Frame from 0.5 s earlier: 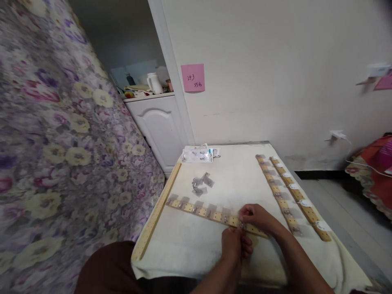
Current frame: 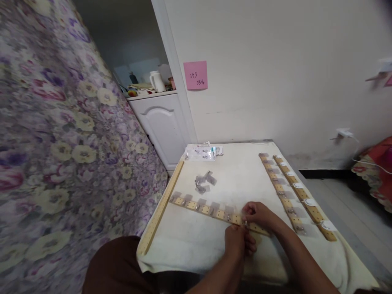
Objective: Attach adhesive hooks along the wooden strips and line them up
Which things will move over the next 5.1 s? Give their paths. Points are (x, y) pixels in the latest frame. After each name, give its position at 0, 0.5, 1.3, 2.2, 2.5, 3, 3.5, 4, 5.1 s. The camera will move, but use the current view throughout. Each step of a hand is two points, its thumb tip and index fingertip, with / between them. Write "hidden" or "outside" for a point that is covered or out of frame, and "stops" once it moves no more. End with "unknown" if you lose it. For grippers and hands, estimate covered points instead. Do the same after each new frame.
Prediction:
clear adhesive hook: (202, 189) (202, 189) (199, 185) (221, 190) (240, 201) (262, 222) (263, 223) stops
left hand: (245, 224)/(249, 232) (249, 241)/(250, 245) (197, 189)/(200, 190) (216, 194)/(216, 196) (235, 209)/(237, 211) (264, 235)/(264, 240) (263, 232)/(266, 237) (268, 231)/(270, 235) (265, 230)/(270, 236)
right hand: (245, 219)/(244, 214) (246, 213)/(245, 211) (246, 207)/(247, 207) (240, 200)/(238, 198) (244, 194)/(245, 197) (262, 211)/(264, 214) (263, 215)/(263, 218) (265, 217)/(264, 217) (265, 223)/(265, 217)

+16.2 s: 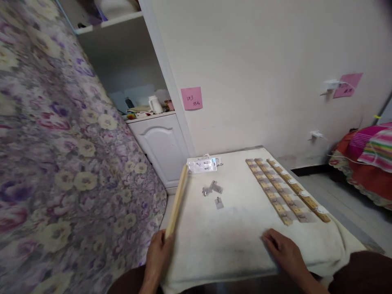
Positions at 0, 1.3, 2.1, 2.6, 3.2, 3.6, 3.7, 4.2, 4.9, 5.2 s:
bare perforated wooden strip: (176, 206) (214, 239) (216, 239) (215, 242) stops
clear adhesive hook: (219, 203) (219, 203) (219, 203) (219, 203) (219, 200) (197, 216) (188, 227) (186, 230) (180, 245) (179, 249)
left hand: (170, 233)/(169, 232) (179, 247)/(180, 235) (182, 246)/(184, 234) (170, 226)/(173, 226) (167, 224)/(170, 225) (179, 226)/(184, 227) (179, 226)/(185, 228) (180, 230)/(181, 235) (175, 249)/(176, 255) (176, 253)/(176, 261)
right hand: (264, 238)/(268, 246) (255, 242)/(249, 228) (260, 243)/(256, 230) (229, 206)/(229, 209) (218, 198)/(219, 201) (197, 214)/(197, 217) (190, 223)/(188, 227) (189, 222)/(187, 221) (182, 235)/(180, 235) (180, 239)/(177, 239)

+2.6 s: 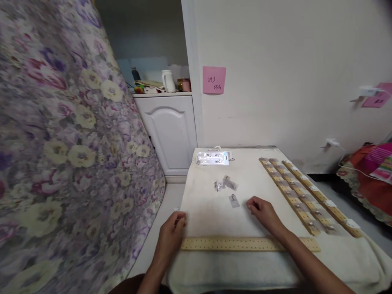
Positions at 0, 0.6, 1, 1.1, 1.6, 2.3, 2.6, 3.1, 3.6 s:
clear adhesive hook: (234, 200) (234, 196) (216, 211) (207, 223) (203, 226) (194, 242) (192, 246) (188, 249) (187, 247)
left hand: (184, 219)/(186, 219) (181, 217)/(183, 218) (198, 221)/(202, 223) (199, 221)/(203, 224) (198, 227)/(198, 232) (192, 247)/(191, 254) (192, 252)/(191, 261) (187, 250)/(188, 262) (186, 250)/(187, 262)
right hand: (251, 205)/(249, 208) (235, 194)/(235, 197) (219, 210)/(218, 213) (212, 219)/(210, 224) (210, 218)/(207, 217) (198, 231)/(195, 231) (195, 235)/(190, 235) (190, 237)/(185, 237) (189, 240)/(184, 236)

